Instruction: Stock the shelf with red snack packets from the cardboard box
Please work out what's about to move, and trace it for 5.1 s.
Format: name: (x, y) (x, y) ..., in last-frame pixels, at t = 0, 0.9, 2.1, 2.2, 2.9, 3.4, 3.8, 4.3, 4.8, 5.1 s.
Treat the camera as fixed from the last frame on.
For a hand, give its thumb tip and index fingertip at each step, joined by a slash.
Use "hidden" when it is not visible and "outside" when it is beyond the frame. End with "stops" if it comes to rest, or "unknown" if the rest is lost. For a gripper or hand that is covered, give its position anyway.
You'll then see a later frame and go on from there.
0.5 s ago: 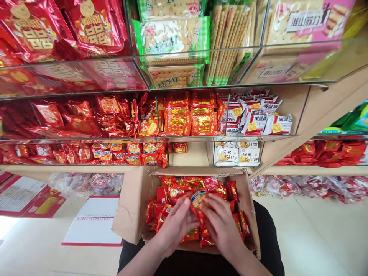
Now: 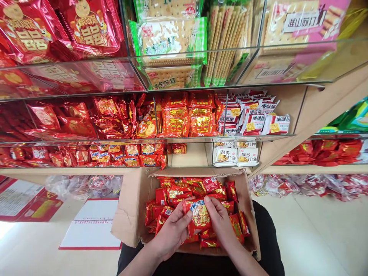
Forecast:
red snack packet with blue and gold label: (198, 214) (189, 222) hidden hidden (182, 227) stops
red snack packet with gold print: hidden hidden (188, 211) (187, 210) (179, 153) (180, 153) (179, 153) (177, 150) stops
red snack packet with gold heart print: hidden hidden hidden hidden hidden hidden hidden hidden (190, 182) (203, 193)
left hand: (194, 212)/(195, 200) (185, 214)/(185, 206) (189, 215)/(188, 207) (186, 213)/(186, 208) (146, 201)/(136, 187) (145, 202)/(136, 188) (145, 202)/(136, 188) (146, 200)/(135, 186) (146, 199)/(136, 185) (150, 199)/(139, 183)
right hand: (205, 199)/(202, 205) (203, 203)/(200, 205) (195, 204)/(195, 203) (193, 206)/(196, 208) (182, 155)/(182, 153) (178, 155)/(180, 152) (177, 157)/(179, 153) (199, 187)/(195, 186) (196, 186)/(191, 181) (211, 196)/(208, 189)

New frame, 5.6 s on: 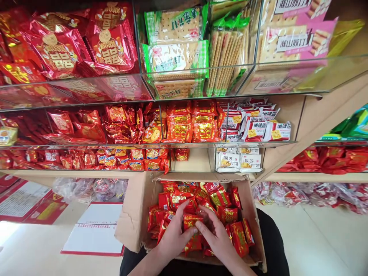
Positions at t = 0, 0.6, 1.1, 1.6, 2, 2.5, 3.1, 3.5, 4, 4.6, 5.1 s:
red snack packet with gold heart print: (193, 222) (198, 220) (195, 227) (195, 228) (194, 228) (202, 182) (183, 161) (181, 160) (180, 159) (178, 165) (181, 167)
left hand: (195, 228)/(190, 202) (191, 216)/(187, 203) (186, 215)/(185, 201) (184, 214)/(183, 202) (183, 215)/(182, 203) (159, 204)/(150, 189) (149, 209)/(140, 194) (148, 210)/(140, 195) (148, 209)/(139, 195) (150, 208)/(139, 193) (146, 210)/(138, 195)
right hand: (198, 222)/(196, 212) (209, 212)/(206, 214) (206, 211)/(202, 219) (206, 213)/(201, 218) (202, 219)/(198, 222) (208, 183)/(210, 187) (186, 163)/(185, 160) (182, 164)/(185, 159) (181, 162)/(182, 159) (196, 186)/(191, 185) (182, 166)/(184, 164)

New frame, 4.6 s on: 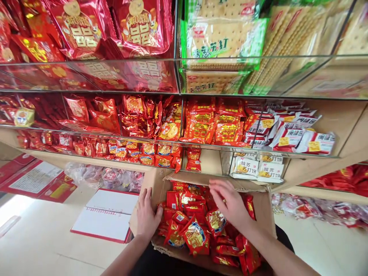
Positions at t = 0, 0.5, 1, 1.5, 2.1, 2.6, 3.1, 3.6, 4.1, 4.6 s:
red snack packet with gold heart print: (193, 165) (191, 165) (191, 156) stops
right hand: (212, 190)/(207, 188) (192, 164)/(194, 163) (195, 157)/(194, 160) (192, 160)/(194, 156) (192, 160)/(193, 157) (192, 160)/(193, 155) (191, 160)/(193, 155) (193, 163)/(194, 157) stops

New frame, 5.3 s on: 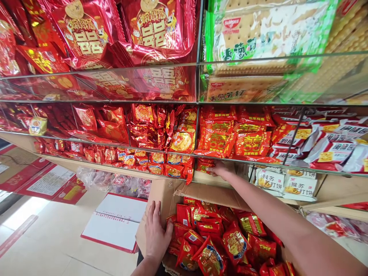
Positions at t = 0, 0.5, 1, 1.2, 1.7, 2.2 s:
left hand: (168, 218)/(159, 201) (168, 219)/(159, 202) (167, 219)/(158, 202) (168, 218)/(158, 201) (171, 218)/(160, 199) (190, 237)/(185, 216)
right hand: (205, 169)/(207, 166) (207, 173)/(207, 167) (214, 175)/(213, 167) (233, 200)/(228, 190) (248, 216)/(253, 206) (251, 236)/(250, 224)

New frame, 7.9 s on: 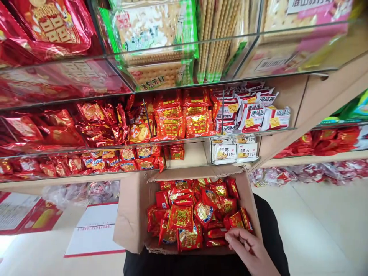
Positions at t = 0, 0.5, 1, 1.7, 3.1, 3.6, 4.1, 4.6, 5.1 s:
red snack packet with blue arch label: hidden hidden hidden hidden (190, 208) (194, 216) (189, 219) (170, 209) (168, 209)
right hand: (228, 236)/(227, 243) (231, 236)/(230, 241) (214, 215)/(211, 211) (212, 198)/(211, 193) (207, 226)/(198, 219) (203, 218)/(201, 219) (201, 226)/(199, 220) (233, 200)/(225, 193) (226, 192)/(221, 192)

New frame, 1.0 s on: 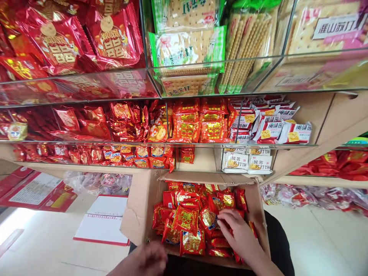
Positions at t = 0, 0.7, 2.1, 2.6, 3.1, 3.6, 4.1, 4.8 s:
red snack packet with blue arch label: hidden hidden (196, 210) (199, 218) (193, 220) (176, 208) stops
red snack packet with gold-green print: hidden hidden hidden hidden hidden hidden (231, 198) (206, 222)
left hand: (165, 249)/(166, 246) (176, 221)/(177, 206) unknown
right hand: (220, 221)/(217, 217) (218, 204)/(217, 200) (212, 230)/(203, 221) (209, 221)/(207, 222) (206, 228)/(205, 222) (240, 210)/(233, 202) (234, 200)/(229, 200) (212, 227)/(208, 220)

